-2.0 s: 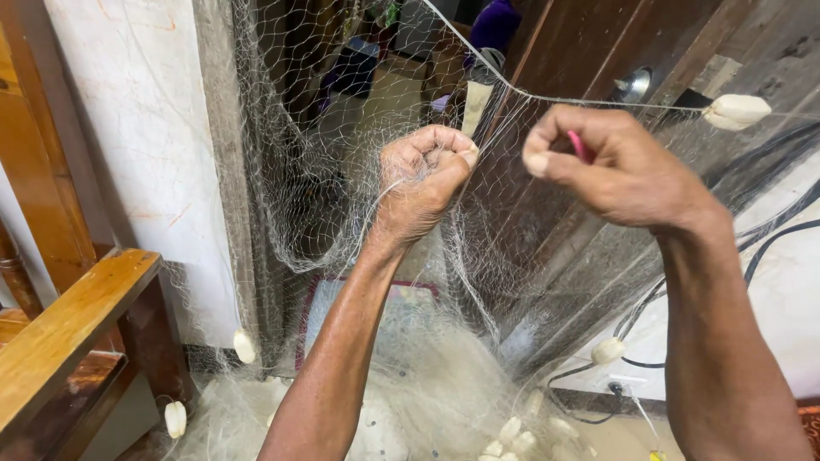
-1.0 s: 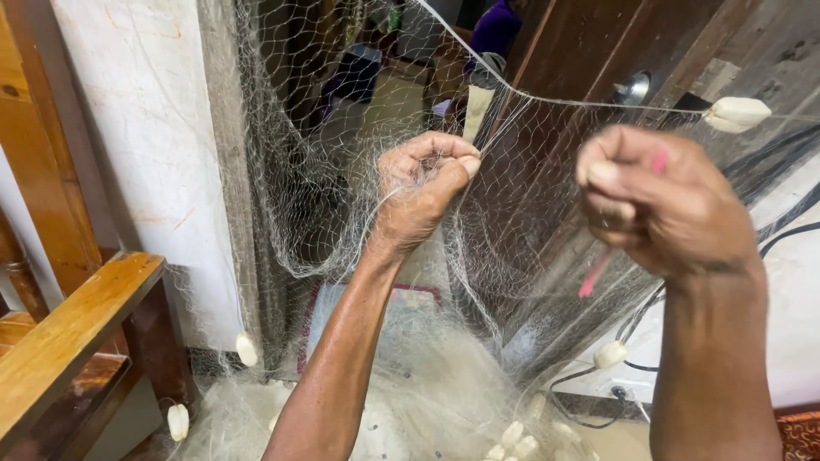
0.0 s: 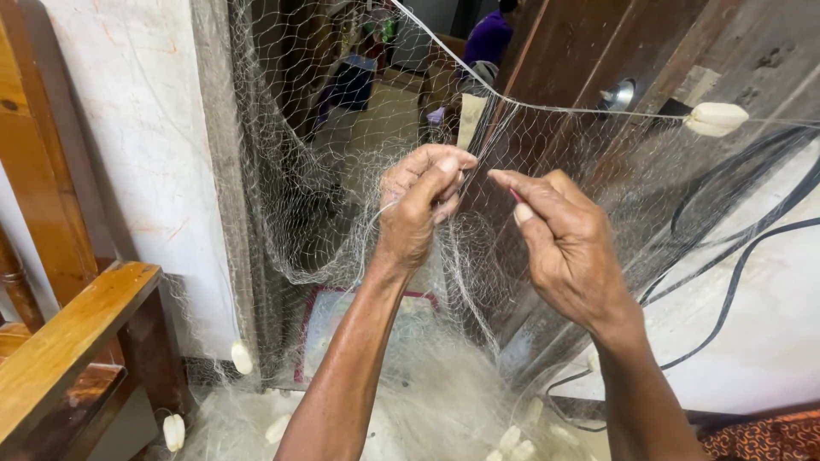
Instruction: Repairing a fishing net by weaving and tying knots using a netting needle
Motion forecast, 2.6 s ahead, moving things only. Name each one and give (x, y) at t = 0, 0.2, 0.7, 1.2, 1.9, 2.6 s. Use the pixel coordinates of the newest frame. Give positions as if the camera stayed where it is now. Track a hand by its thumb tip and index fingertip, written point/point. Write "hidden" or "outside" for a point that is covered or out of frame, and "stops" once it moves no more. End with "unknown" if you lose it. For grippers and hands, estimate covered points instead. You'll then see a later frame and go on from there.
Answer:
pink netting needle: (516, 196) (519, 199) (536, 201) (514, 189) (503, 173) (462, 182)
left hand: (452, 162)/(472, 166) (490, 181)/(476, 162) (451, 132)/(474, 153) (449, 131)/(476, 153) (454, 141)/(489, 151) (451, 149)/(484, 151)
right hand: (520, 210)/(498, 172) (519, 204)/(499, 191) (497, 181)/(504, 179) (490, 175)/(498, 171) (470, 167)/(486, 159) (413, 205)/(416, 220)

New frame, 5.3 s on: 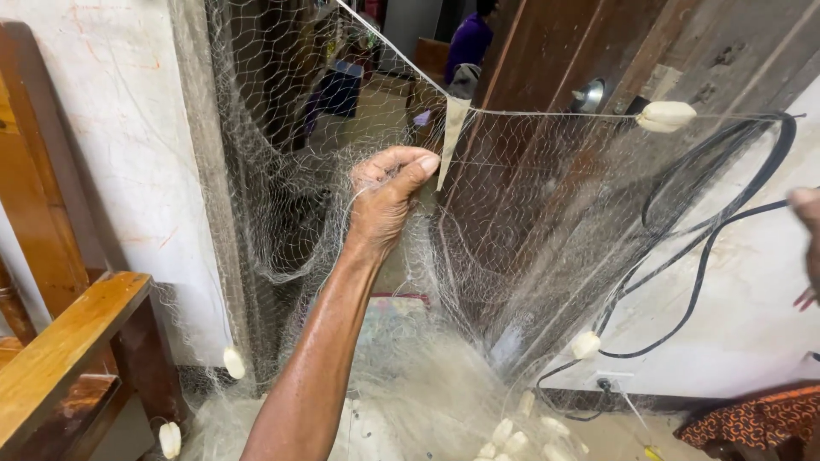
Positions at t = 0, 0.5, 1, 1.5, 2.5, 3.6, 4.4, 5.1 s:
pink netting needle: (807, 297) (663, 183) (523, 252) (531, 251) (525, 255) (562, 125) (543, 111) (516, 121)
left hand: (433, 161)/(434, 160) (399, 146)/(408, 140) (404, 157)/(410, 152) (417, 174)/(424, 173) (392, 155)/(396, 156) (426, 142)/(426, 141) (420, 137)/(423, 136) (414, 135)/(417, 135)
right hand: (794, 199)/(798, 203) (653, 199)/(620, 183) (481, 274)/(485, 219) (484, 254)/(491, 250) (480, 250)/(489, 252) (573, 144)/(547, 115) (498, 129)/(494, 129) (472, 141)/(468, 126)

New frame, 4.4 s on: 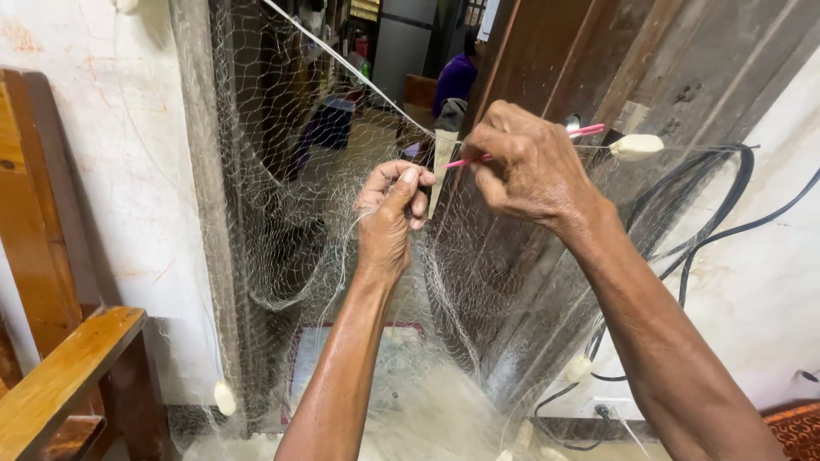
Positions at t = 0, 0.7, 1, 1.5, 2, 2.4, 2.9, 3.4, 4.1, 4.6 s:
pink netting needle: (523, 147) (499, 156) (476, 162) (408, 251) (654, 293) (608, 372) (583, 419) (482, 419) (429, 394) (444, 404)
left hand: (412, 171)/(415, 170) (407, 169)/(410, 169) (409, 174)/(413, 173) (414, 182)/(415, 177) (405, 177)/(409, 178) (411, 177)/(411, 177) (425, 186)/(436, 178) (424, 196)/(435, 182) (425, 196)/(430, 181) (429, 194)/(428, 183)
right hand: (483, 163)/(480, 163) (460, 174)/(456, 161) (432, 179)/(425, 161) (362, 310)/(363, 304) (614, 289)/(612, 277) (564, 366)/(546, 356) (535, 392)/(529, 381) (435, 414)/(425, 396) (382, 403)/(371, 385) (396, 427)/(406, 414)

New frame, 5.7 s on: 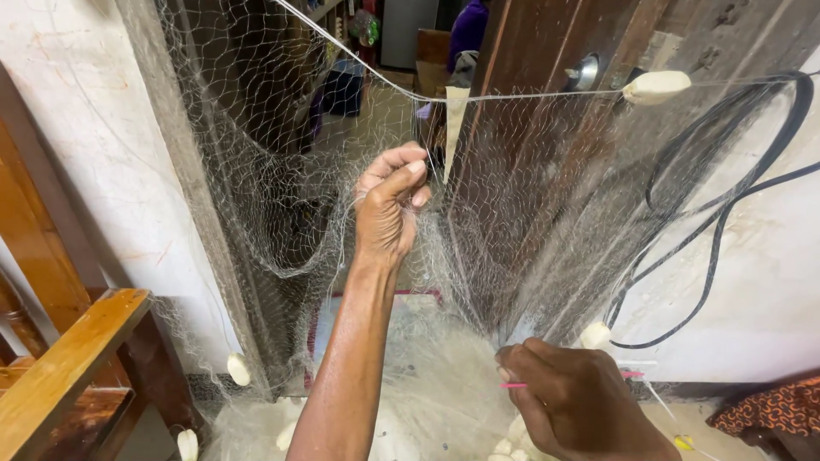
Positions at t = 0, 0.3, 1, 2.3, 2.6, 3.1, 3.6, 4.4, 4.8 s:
pink netting needle: (564, 380) (560, 387) (472, 393) (455, 172) (450, 165) (435, 144) (426, 124) (483, 176) (495, 173)
nylon fishing net with floats: (389, 220) (388, 219) (385, 218) (380, 217) (381, 219) (381, 221) (379, 220) (372, 222) (370, 222)
left hand: (421, 168)/(419, 155) (424, 166)/(421, 150) (428, 169)/(418, 147) (410, 139)/(413, 139) (416, 140)/(417, 139) (421, 142)/(423, 139) (426, 138)/(429, 138) (415, 146)/(414, 145) (415, 146)/(414, 145)
right hand: (519, 386)/(504, 360) (507, 394)/(495, 372) (418, 409)/(423, 399) (459, 169)/(444, 152) (450, 165)/(444, 151) (442, 156)/(444, 138) (417, 117)/(415, 103) (444, 179)/(414, 168) (444, 189)/(429, 183)

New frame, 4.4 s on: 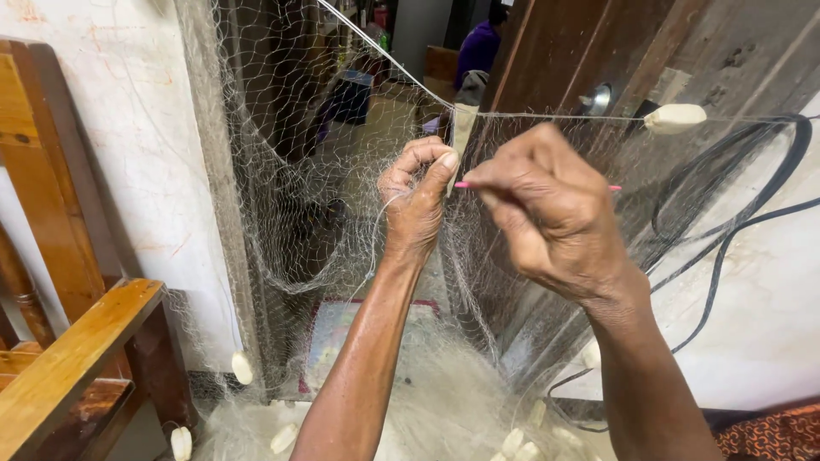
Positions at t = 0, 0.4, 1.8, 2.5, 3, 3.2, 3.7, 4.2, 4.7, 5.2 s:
pink netting needle: (536, 187) (537, 186) (596, 246) (639, 341) (547, 383) (575, 386) (586, 391) (534, 417) (523, 411) (539, 403)
left hand: (455, 156)/(453, 156) (456, 156)/(454, 156) (453, 155)/(455, 159) (456, 151)/(456, 155) (458, 156)/(458, 159) (448, 158)/(449, 154) (439, 165)/(451, 162) (443, 185)/(453, 172) stops
right hand: (496, 188)/(472, 176) (486, 198)/(474, 191) (558, 260)/(554, 250) (593, 323)/(581, 317) (509, 372)/(497, 362) (534, 368)/(523, 361) (544, 368)/(537, 361) (492, 393)/(484, 385) (487, 394)/(474, 389) (496, 385)/(486, 385)

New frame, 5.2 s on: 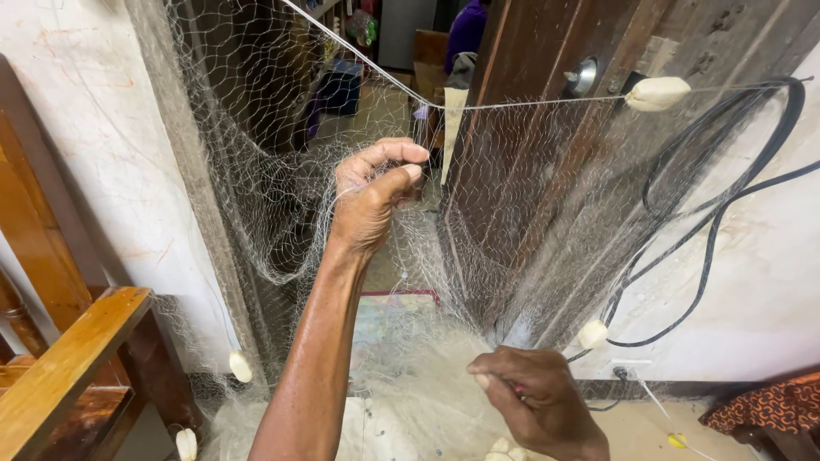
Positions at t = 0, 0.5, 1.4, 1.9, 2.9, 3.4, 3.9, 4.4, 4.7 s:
pink netting needle: (523, 392) (564, 393) (496, 160) (530, 180) (486, 307) (471, 143) (505, 166) (466, 144) (458, 135)
left hand: (415, 175)/(424, 161) (417, 164)/(424, 157) (426, 151)/(424, 152) (426, 153)/(424, 151) (428, 147)/(424, 150) (425, 142)/(424, 140) (427, 141)/(428, 149) (428, 143)/(429, 148) (436, 138)/(440, 138)
right hand: (479, 376)/(470, 376) (516, 379)/(501, 372) (493, 174)/(472, 128) (476, 172)/(471, 168) (407, 299)/(410, 300) (486, 158)/(462, 138) (463, 147)/(465, 144) (461, 139)/(460, 135) (445, 131)/(451, 111)

